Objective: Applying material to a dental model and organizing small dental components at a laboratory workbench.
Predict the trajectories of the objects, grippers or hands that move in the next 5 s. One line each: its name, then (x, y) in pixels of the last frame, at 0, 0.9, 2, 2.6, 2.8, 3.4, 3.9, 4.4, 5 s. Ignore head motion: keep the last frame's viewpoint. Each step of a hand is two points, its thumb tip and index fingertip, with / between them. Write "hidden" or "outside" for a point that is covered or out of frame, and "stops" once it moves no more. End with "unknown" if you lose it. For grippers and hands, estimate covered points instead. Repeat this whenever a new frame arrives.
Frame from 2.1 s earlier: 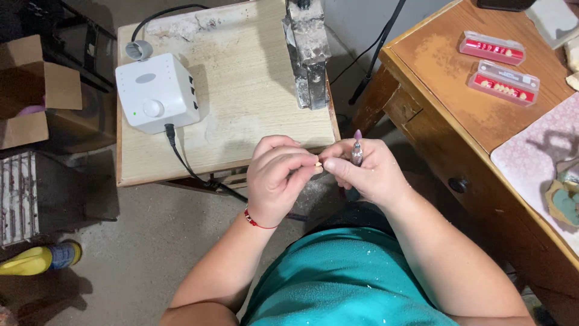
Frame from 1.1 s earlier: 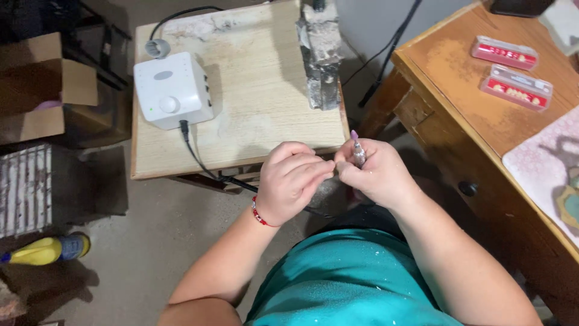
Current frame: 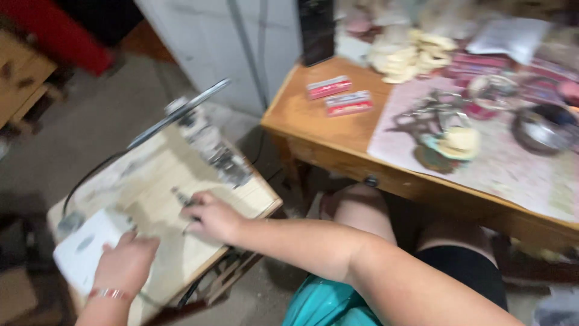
dental rotary handpiece: (190, 206) hidden hidden hidden hidden (225, 206) stops
metal wax carving tool: hidden outside outside outside outside outside outside outside (576, 183)
articulator with green dental models: (445, 134) (445, 134) (445, 134) (445, 134) (445, 134) (446, 134) (443, 131) (434, 128) (441, 116)
left hand: (146, 258)/(154, 254) outside (497, 116)/(527, 77) (493, 110)/(509, 75) (493, 109)/(510, 75) (450, 118)/(487, 102) (471, 108)/(477, 97) (461, 96)/(456, 84) (466, 88)/(456, 53)
right hand: (184, 232)/(180, 216) outside (565, 155)/outside (572, 158)/outside (574, 157)/outside outside outside outside (568, 172)/(546, 168)

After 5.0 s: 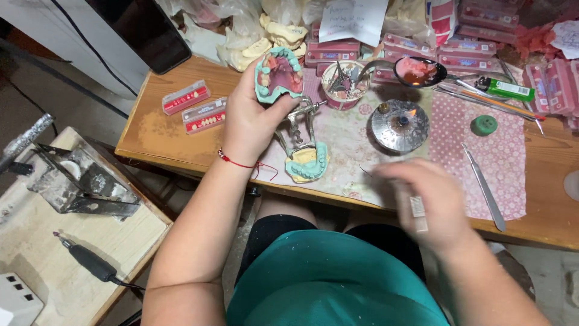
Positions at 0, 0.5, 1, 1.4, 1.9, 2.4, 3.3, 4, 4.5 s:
metal wax carving tool: (403, 190) (344, 162) (336, 165) (343, 167) (333, 172) (339, 169) (336, 173) outside outside
left hand: (297, 97)/(279, 58) (280, 92)/(271, 67) (280, 95)/(268, 68) (279, 95)/(269, 69) (278, 95)/(269, 69) (279, 95)/(269, 68) (279, 96)/(268, 69) (302, 106)/(300, 93) (275, 95)/(274, 97)
right hand: (395, 181)/(381, 175) (340, 184)/(335, 177) (342, 188)/(328, 180) (332, 182)/(334, 177) (349, 197)/(324, 184) (355, 197)/(328, 183) (354, 197)/(328, 181) outside outside

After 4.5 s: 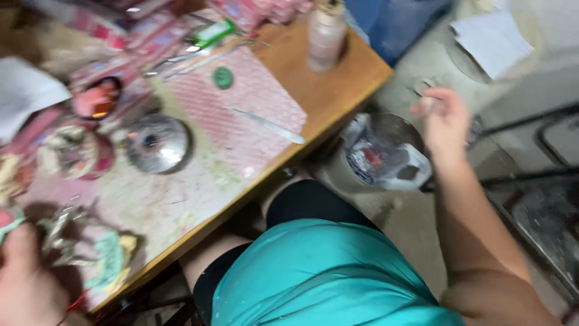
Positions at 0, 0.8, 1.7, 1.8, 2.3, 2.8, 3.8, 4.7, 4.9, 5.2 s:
metal wax carving tool: (429, 104) (192, 114) (191, 113) (191, 114) (188, 116) (184, 119) (181, 170) stops
articulator with green dental models: hidden (137, 239) (135, 241) (136, 240) (134, 241) (130, 242) stops
left hand: (28, 225)/(38, 221) (125, 209)/(87, 181) (133, 205)/(114, 168) (134, 205)/(115, 170) (132, 205)/(113, 169) (130, 211)/(110, 170) (127, 213)/(106, 171) (124, 213)/(104, 172) (129, 212)/(107, 172) (128, 212)/(105, 173)
right hand: (427, 100)/(425, 95) (187, 104)/(176, 112) (193, 100)/(183, 108) (193, 101)/(185, 109) (193, 104)/(183, 114) (185, 107)/(181, 116) (178, 166)/(176, 170) (177, 168)/(176, 174) (178, 169)/(177, 176) (179, 168)/(179, 170)

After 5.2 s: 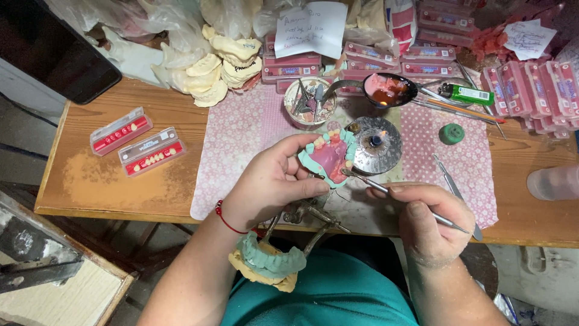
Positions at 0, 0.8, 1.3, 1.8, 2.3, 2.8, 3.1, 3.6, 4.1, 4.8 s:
metal wax carving tool: (410, 203) (407, 204) (452, 125) (461, 136) (412, 205) (417, 205) (417, 206) (418, 203) stops
right hand: (415, 201)/(397, 195) (407, 203)/(393, 203) (470, 118)/(447, 117) (480, 132)/(459, 129) (416, 207)/(398, 203) (423, 210)/(404, 204) (422, 209)/(403, 203) (425, 205)/(405, 201) (428, 200)/(407, 193) (431, 202)/(408, 198)

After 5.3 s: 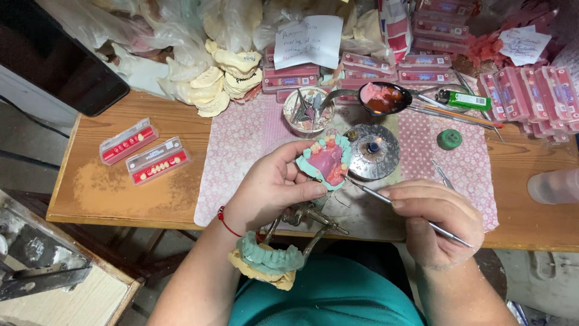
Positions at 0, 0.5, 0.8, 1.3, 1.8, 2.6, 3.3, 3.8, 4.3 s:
metal wax carving tool: (409, 212) (411, 210) (404, 214) (413, 210) (419, 209) (481, 145) (428, 159) (434, 161) (434, 161)
left hand: (322, 192)/(321, 146) (322, 192)/(321, 146) (322, 191)/(321, 147) (323, 192)/(321, 147) (322, 191)/(322, 147) (321, 189)/(318, 141) (318, 187)/(315, 143) (317, 186)/(312, 142) (316, 182)/(306, 137)
right hand: (413, 214)/(396, 208) (414, 211)/(398, 208) (406, 217)/(392, 212) (418, 213)/(401, 209) (427, 208)/(406, 205) (489, 155)/(468, 143) (435, 163)/(431, 159) (393, 206)/(384, 195) (398, 197)/(405, 199)

